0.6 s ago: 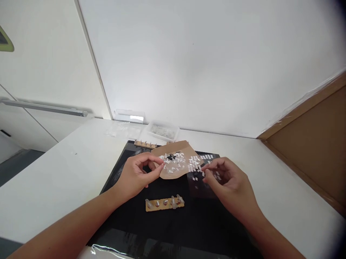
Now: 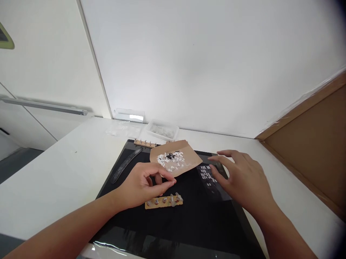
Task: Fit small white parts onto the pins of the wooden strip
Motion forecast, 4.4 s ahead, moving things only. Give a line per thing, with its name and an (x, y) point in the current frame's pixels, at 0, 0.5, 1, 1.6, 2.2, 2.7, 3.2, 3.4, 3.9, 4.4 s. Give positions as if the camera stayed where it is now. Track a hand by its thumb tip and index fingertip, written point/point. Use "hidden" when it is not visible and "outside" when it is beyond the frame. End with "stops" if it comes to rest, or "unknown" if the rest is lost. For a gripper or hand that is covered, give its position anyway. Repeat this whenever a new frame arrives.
small white tab: (175, 181) (183, 193) (182, 190) (187, 188) (187, 188) (186, 188) (188, 184) (187, 185) (186, 186) hidden
left hand: (173, 184)/(174, 181) (183, 197)/(180, 193) (182, 191)/(179, 192) (175, 200)/(176, 189) (166, 202)/(167, 200) (165, 200)/(169, 202) (162, 203)/(169, 204) (162, 199)/(166, 201) (166, 199)/(166, 200) (168, 202)/(164, 198)
right hand: (213, 167)/(210, 162) (188, 196)/(185, 193) (189, 194)/(185, 191) (192, 186)/(189, 188) (193, 187)/(190, 188) (193, 188)/(190, 189) (193, 184)/(192, 187) (193, 184)/(191, 186) (192, 186)/(189, 187) (181, 195)/(178, 195)

